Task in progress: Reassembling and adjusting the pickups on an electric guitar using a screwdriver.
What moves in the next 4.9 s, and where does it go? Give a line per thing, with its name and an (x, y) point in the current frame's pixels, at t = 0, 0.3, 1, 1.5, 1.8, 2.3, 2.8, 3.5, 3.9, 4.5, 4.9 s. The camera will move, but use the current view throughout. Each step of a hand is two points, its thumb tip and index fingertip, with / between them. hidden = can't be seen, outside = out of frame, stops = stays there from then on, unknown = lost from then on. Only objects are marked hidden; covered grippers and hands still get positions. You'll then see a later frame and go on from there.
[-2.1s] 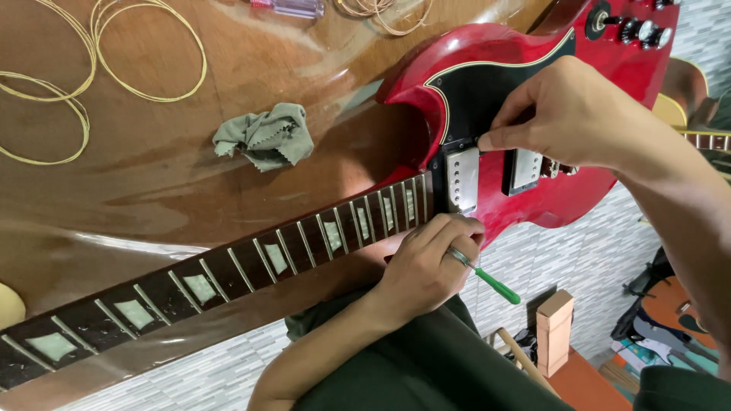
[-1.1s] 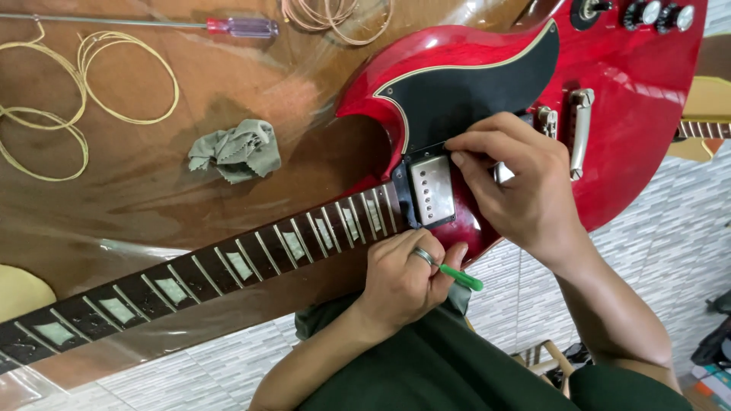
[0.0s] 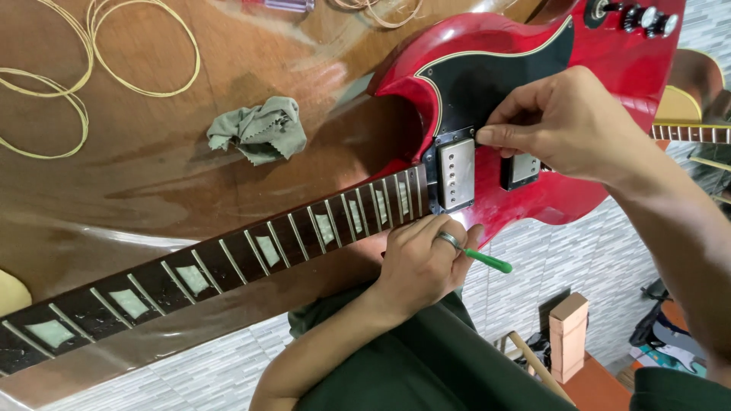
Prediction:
green-handled screwdriver: (480, 257) (480, 255) (533, 166) (536, 162) (538, 165) (548, 161) (533, 162) (541, 162) (534, 160) stops
left hand: (482, 230)/(451, 254) (487, 233)/(452, 256) (474, 118)/(486, 116) (476, 121)/(482, 114) (475, 124)/(480, 112) (477, 119)/(480, 111) (477, 121)/(479, 112) (473, 123)/(477, 111) (470, 124)/(476, 113) (464, 120)/(478, 114) (472, 125)/(477, 112)
right hand: (481, 138)/(487, 138) (501, 127)/(488, 129) (537, 161)/(527, 159) (536, 153)/(532, 153) (541, 154)/(532, 156) (555, 147)/(540, 155) (538, 148)/(524, 154) (552, 143)/(535, 155) (543, 146)/(530, 155) (549, 150)/(533, 156) (542, 148)/(531, 154)

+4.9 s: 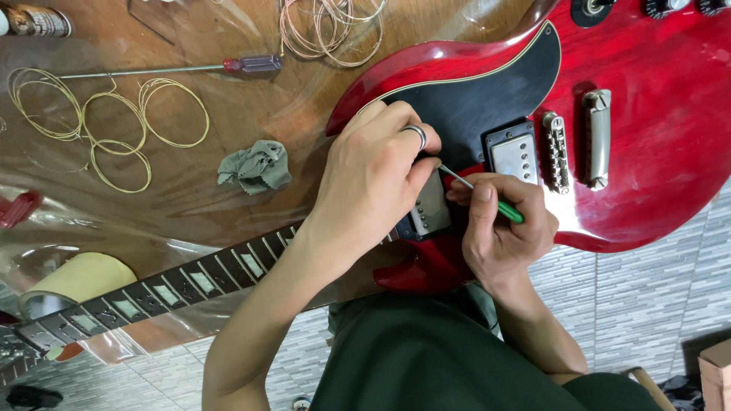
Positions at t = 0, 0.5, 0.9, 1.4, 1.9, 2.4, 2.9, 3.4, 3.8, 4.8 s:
green-handled screwdriver: (487, 199) (488, 197) (488, 197) (485, 191) (482, 195) (486, 201) (495, 195) (486, 195) (493, 196) (481, 122)
left hand: (431, 157)/(429, 146) (423, 153)/(428, 146) (418, 154)/(426, 146) (420, 157)/(427, 146) (426, 157)/(431, 147) (425, 152)/(432, 156) (416, 158)/(434, 150) (441, 159)/(408, 174) (438, 148)/(418, 168) (444, 228)/(457, 213)
right hand: (489, 184)/(489, 187) (494, 185)/(489, 188) (492, 185)/(488, 189) (483, 174)/(481, 182) (486, 185)/(482, 190) (486, 190)/(480, 190) (505, 185)/(495, 185) (485, 176)/(483, 185) (493, 179)/(488, 189) (463, 218)/(468, 213)

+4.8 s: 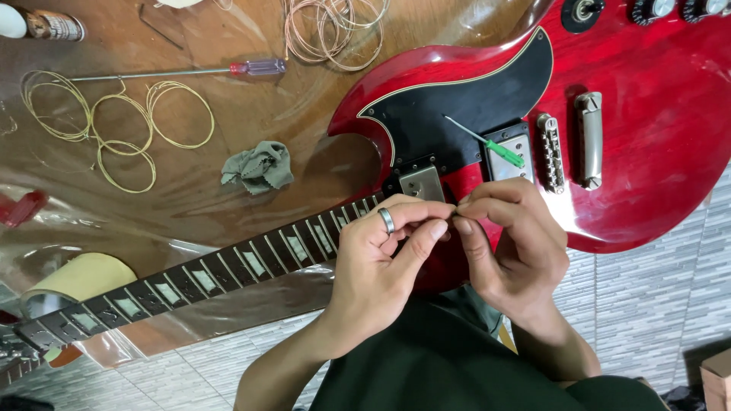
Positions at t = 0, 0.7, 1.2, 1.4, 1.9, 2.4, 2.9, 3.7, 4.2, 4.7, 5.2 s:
green-handled screwdriver: (491, 145) (491, 145) (491, 145) (491, 145) (491, 145) hidden hidden hidden hidden hidden (469, 211)
small pickup ring screw: (453, 212) (435, 160) (428, 157) (429, 157) (432, 158) (437, 159) (433, 157) (436, 154) hidden hidden hidden
left hand: (441, 225)/(454, 211) (391, 184)/(396, 172) (384, 180)/(388, 172) (384, 182)/(388, 173) (379, 184)/(390, 173) (388, 176)/(391, 164) (423, 159)/(412, 149) (422, 160)/(411, 150) (410, 156)/(411, 156) (412, 157)/(411, 156) (420, 155)/(415, 149)
right hand: (459, 216)/(464, 211) (451, 159)/(444, 156) (440, 153)/(437, 157) (440, 154)/(437, 157) (445, 159)/(438, 156) (450, 162)/(444, 157) (441, 156)/(441, 153) (448, 151)/(444, 151) (510, 4)/(507, 20) unknown

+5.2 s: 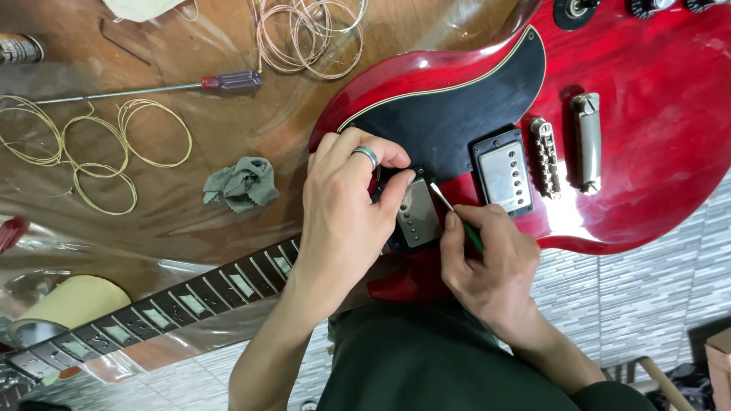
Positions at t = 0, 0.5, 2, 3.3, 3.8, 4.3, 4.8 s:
green-handled screwdriver: (463, 224) (456, 216) (451, 216) (471, 238) (503, 253) (451, 261) (460, 256)
left hand: (408, 171)/(401, 167) (405, 171)/(400, 165) (416, 174)/(409, 160) (422, 175)/(409, 164) (422, 172)/(410, 164) stops
right hand: (456, 214)/(460, 214) (446, 207)/(453, 206) (442, 209)/(450, 205) (457, 229)/(455, 225) (482, 241)/(476, 232) (458, 255)/(457, 242) (453, 250)/(458, 230)

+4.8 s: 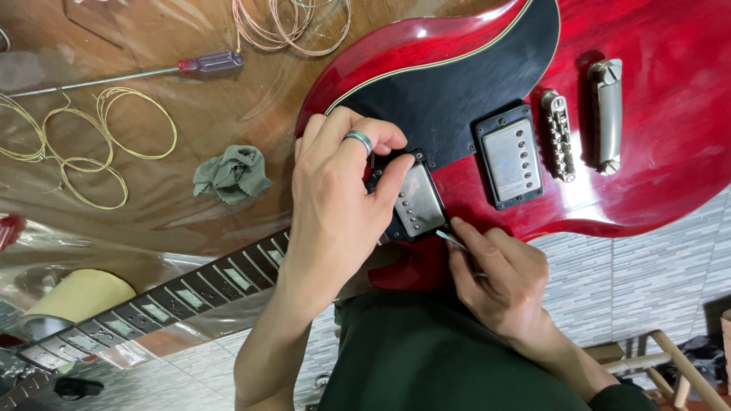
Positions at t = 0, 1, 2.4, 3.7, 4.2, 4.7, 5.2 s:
green-handled screwdriver: (459, 245) (485, 208) (489, 254) (433, 174) (440, 173) (462, 200) (445, 170)
left hand: (409, 157)/(401, 148) (445, 206)/(403, 136) (443, 231)/(433, 155) (425, 213)/(432, 179) (425, 214)/(432, 177) (449, 222)/(417, 156) (437, 222)/(425, 172)
right hand: (452, 238)/(457, 218) (475, 201)/(475, 189) (468, 258)/(454, 221) (453, 183)/(446, 167) (457, 182)/(452, 167) (476, 212)/(468, 201) (468, 184)/(461, 170)

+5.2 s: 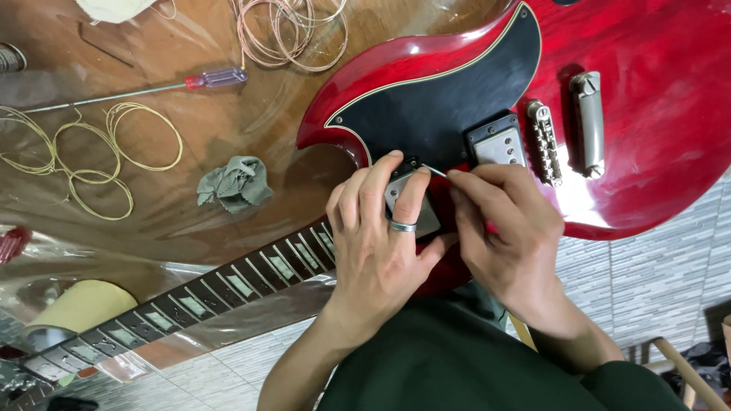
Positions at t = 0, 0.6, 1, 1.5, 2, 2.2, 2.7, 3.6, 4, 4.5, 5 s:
green-handled screwdriver: (441, 175) (446, 195) (463, 197) (474, 256) (467, 254) (474, 241) (459, 193) (436, 31) (286, 126) (57, 272) hidden
left hand: (434, 225)/(422, 176) (439, 213)/(414, 180) (459, 217)/(418, 170) (439, 234)/(431, 174) (423, 230)/(429, 183) (428, 235)/(431, 183) (436, 226)/(445, 224) (440, 240)/(436, 230) (447, 221)/(446, 215) (437, 221)/(434, 184) (411, 233)/(413, 172)
right hand: (463, 187)/(455, 174) (462, 208)/(458, 192) (473, 212)/(473, 198) (456, 248)/(451, 221) (454, 246)/(449, 223) (449, 240)/(454, 218) (454, 195)/(457, 179) (409, 46)/(415, 51) (169, 228)/(194, 198) (86, 295)/(73, 269) (443, 235)/(446, 220)

